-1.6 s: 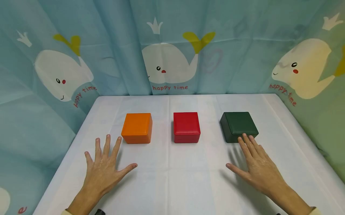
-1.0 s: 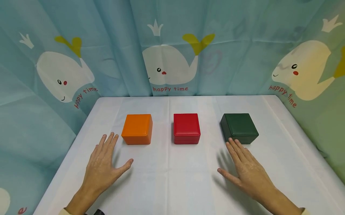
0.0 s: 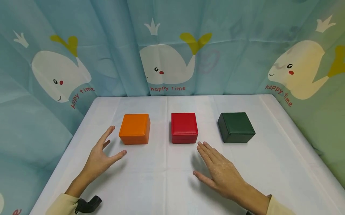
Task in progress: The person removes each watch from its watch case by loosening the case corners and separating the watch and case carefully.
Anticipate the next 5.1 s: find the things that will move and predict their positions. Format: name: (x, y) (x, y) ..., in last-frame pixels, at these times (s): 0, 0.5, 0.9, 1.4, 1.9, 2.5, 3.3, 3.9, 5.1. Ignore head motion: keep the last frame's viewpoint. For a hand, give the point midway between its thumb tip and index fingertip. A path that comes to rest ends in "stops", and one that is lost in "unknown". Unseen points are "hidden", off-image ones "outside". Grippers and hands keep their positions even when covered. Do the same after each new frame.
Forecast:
left hand: (119, 139) (120, 136) (121, 134) (120, 132) (119, 130) (121, 128) (124, 127) (126, 126) (129, 127)
right hand: (196, 161) (185, 161) (176, 159) unknown

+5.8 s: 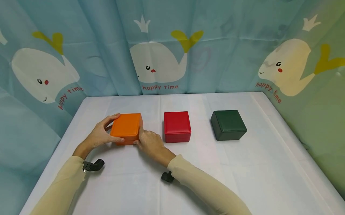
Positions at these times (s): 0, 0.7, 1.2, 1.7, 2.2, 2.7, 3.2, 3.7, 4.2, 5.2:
left hand: (121, 127) (120, 125) (120, 123) (120, 121) (120, 119) (120, 117) (120, 115) (120, 113) (118, 110) (119, 106)

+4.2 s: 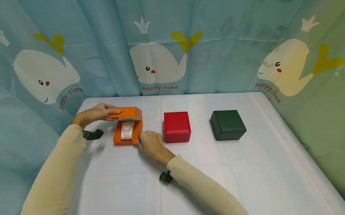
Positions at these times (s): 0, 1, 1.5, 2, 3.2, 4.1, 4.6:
left hand: (118, 110) (119, 106) (120, 106) (120, 103) (114, 103) (124, 123) (127, 129)

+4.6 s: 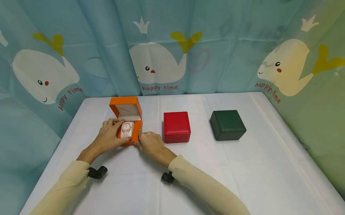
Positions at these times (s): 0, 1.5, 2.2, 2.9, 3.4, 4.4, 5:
pink wristwatch: (126, 129) (125, 129) (125, 129) (124, 128) (123, 126) (125, 134) (127, 143)
white watch cushion: (129, 131) (129, 131) (129, 131) (128, 129) (127, 127) (129, 135) (131, 146)
left hand: (126, 129) (127, 130) (126, 129) (126, 128) (124, 127) (127, 136) (129, 145)

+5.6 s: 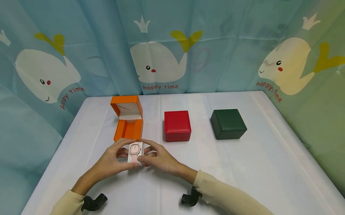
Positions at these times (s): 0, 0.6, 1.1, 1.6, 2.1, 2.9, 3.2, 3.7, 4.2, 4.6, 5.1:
pink wristwatch: (135, 151) (136, 154) (135, 156) (137, 156) (135, 156) (136, 157) stops
white watch cushion: (138, 152) (138, 156) (138, 158) (140, 158) (140, 159) (141, 160) stops
left hand: (137, 153) (140, 156) (140, 159) (142, 159) (140, 159) stops
right hand: (139, 150) (140, 153) (140, 155) (142, 155) (142, 155) (142, 158) stops

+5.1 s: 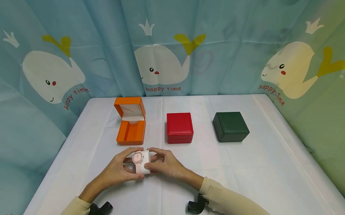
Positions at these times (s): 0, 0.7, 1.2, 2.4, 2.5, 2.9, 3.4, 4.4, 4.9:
pink wristwatch: (137, 160) (139, 160) (138, 161) (130, 160) (130, 160) (132, 162) (132, 162) (126, 161) (127, 157)
left hand: (143, 163) (140, 152) (139, 154) (129, 152) (128, 151) (130, 152) (128, 152) (127, 154) (127, 155)

